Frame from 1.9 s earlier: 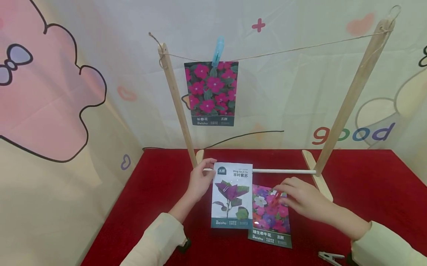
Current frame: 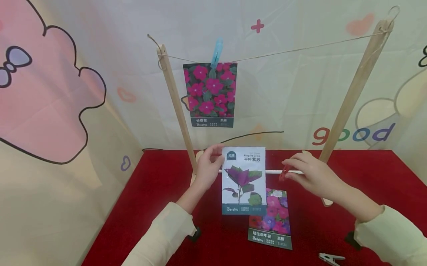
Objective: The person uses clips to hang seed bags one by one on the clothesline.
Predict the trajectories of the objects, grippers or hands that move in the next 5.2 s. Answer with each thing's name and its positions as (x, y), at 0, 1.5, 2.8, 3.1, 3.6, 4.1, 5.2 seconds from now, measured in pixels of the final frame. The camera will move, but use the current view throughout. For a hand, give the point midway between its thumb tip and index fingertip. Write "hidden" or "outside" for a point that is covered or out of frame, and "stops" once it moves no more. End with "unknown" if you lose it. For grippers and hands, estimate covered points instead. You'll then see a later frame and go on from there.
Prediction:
white seed packet with purple leaves: (244, 181) (249, 166) (254, 149) (255, 145) (255, 138) (257, 132) (262, 120)
red clothespin: (284, 173) (291, 144) (292, 122) (291, 116) (288, 104) (288, 95) (291, 78)
left hand: (226, 149) (228, 136) (230, 121) (231, 117) (230, 110) (231, 104) (235, 91)
right hand: (280, 169) (286, 142) (290, 119) (290, 113) (287, 102) (288, 93) (290, 76)

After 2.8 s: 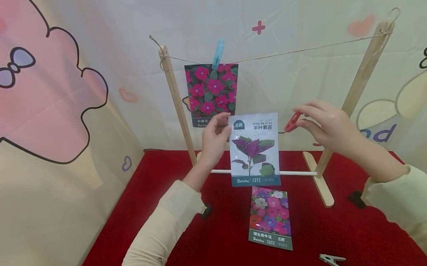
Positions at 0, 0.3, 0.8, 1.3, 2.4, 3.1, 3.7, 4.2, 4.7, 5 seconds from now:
white seed packet with purple leaves: (255, 149) (256, 146) (256, 138) (258, 133) (263, 120) (267, 115) (269, 108) (269, 105) (269, 101) (270, 99)
red clothespin: (292, 123) (292, 116) (289, 105) (289, 96) (291, 79) (292, 67) (289, 58) (286, 53) (283, 49) (282, 46)
left hand: (231, 121) (232, 117) (231, 110) (232, 105) (236, 92) (240, 87) (240, 82) (239, 78) (240, 75) (241, 74)
right hand: (291, 119) (290, 114) (288, 102) (289, 94) (291, 77) (291, 66) (289, 56) (286, 50) (284, 46) (283, 44)

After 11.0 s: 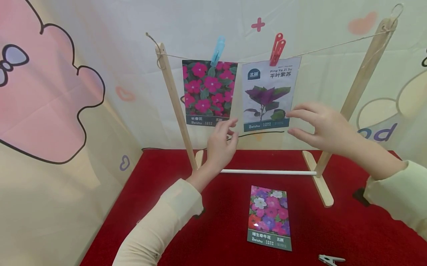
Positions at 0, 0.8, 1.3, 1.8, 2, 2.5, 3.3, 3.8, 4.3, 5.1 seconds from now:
left hand: (238, 126) (238, 136) (239, 144) (241, 150) (241, 152) (242, 158) (245, 164) (248, 169) (250, 176) (251, 182)
right hand: (285, 126) (282, 142) (281, 151) (282, 158) (282, 161) (283, 168) (284, 175) (287, 182) (288, 190) (293, 202)

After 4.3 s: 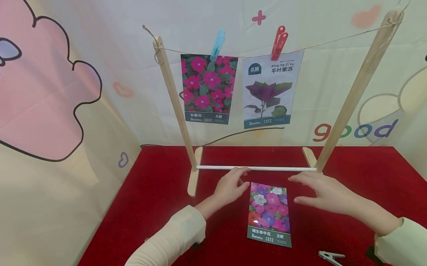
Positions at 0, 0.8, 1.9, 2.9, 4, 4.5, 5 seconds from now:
left hand: (250, 173) (251, 179) stops
right hand: (288, 187) (293, 200) (304, 213) (312, 234) (328, 245) (333, 250) (329, 245)

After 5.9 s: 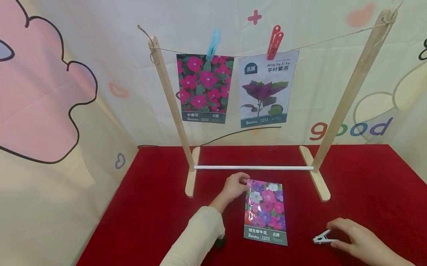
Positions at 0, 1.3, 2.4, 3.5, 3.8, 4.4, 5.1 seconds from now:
multicolored petunia seed packet: (265, 211) (266, 210) (271, 200) (275, 190) (275, 188) (275, 179) (277, 169)
white clothespin: (324, 238) (324, 220) (327, 198) (329, 176) (328, 170) (329, 158) (331, 144)
left hand: (250, 178) (251, 175) (255, 165) (257, 156) (256, 153) (254, 145) (255, 138)
right hand: (322, 231) (321, 212) (325, 194) (327, 174) (326, 167) (328, 156) (330, 143)

